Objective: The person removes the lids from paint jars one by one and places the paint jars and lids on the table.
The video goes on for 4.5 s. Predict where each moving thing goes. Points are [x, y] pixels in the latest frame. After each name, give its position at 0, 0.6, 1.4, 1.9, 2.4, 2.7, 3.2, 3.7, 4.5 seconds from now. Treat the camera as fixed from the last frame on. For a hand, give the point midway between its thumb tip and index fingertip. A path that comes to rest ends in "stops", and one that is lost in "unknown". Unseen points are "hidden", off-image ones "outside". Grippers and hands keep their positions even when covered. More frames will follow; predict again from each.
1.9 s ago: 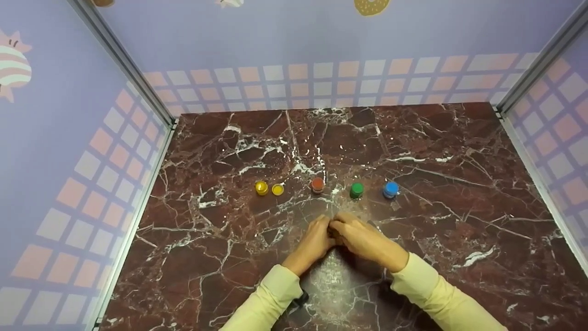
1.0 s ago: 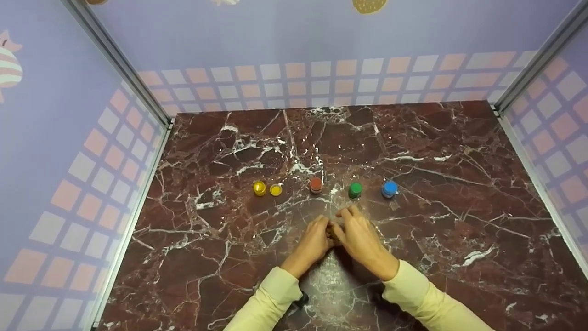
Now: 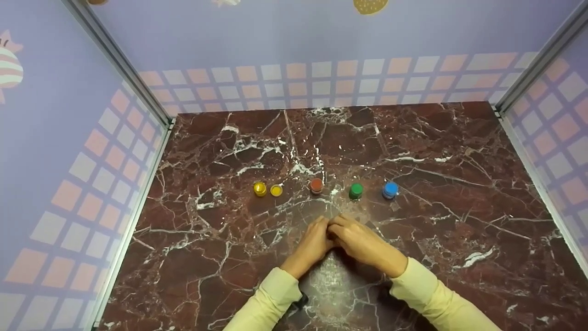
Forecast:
yellow jar lid: [333, 229] [334, 229] [334, 229] [333, 229] [335, 229] [335, 230] [337, 230] [344, 230] [348, 232]
right hand: [327, 233] [333, 236] [334, 220] [332, 226] [332, 229] [333, 231] [335, 231] [341, 225] [342, 229]

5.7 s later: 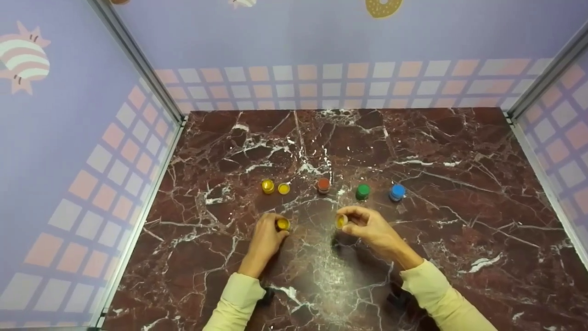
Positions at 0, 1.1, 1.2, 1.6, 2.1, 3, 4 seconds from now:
yellow paint jar: [282, 225] [264, 216] stops
yellow jar lid: [342, 222] [322, 217] [319, 217] [308, 218] [296, 215] [284, 216] [284, 214]
left hand: [283, 222] [264, 212] stops
right hand: [336, 218] [316, 212] [313, 213] [300, 214] [288, 214] [279, 215] [277, 210]

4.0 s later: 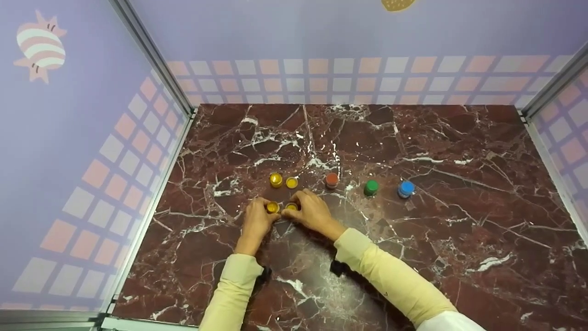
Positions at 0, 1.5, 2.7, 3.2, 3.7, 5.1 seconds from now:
red-brown paint jar with lid: [331, 180] [327, 182] [336, 203] [340, 213] [343, 220] [342, 220]
left hand: [272, 207] [271, 205] [269, 201] [314, 215] [331, 221] [340, 219]
right hand: [285, 204] [321, 176] [331, 201] [333, 210] [338, 209] [340, 213]

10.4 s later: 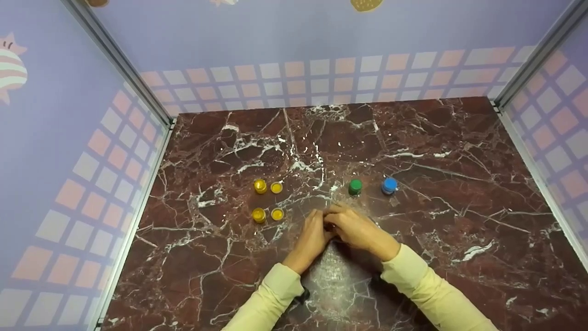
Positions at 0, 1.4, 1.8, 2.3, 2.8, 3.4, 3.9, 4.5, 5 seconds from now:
right hand: [326, 222] [326, 215] [326, 219] [326, 223] [331, 203] [326, 216] [326, 220] [330, 212] [332, 204]

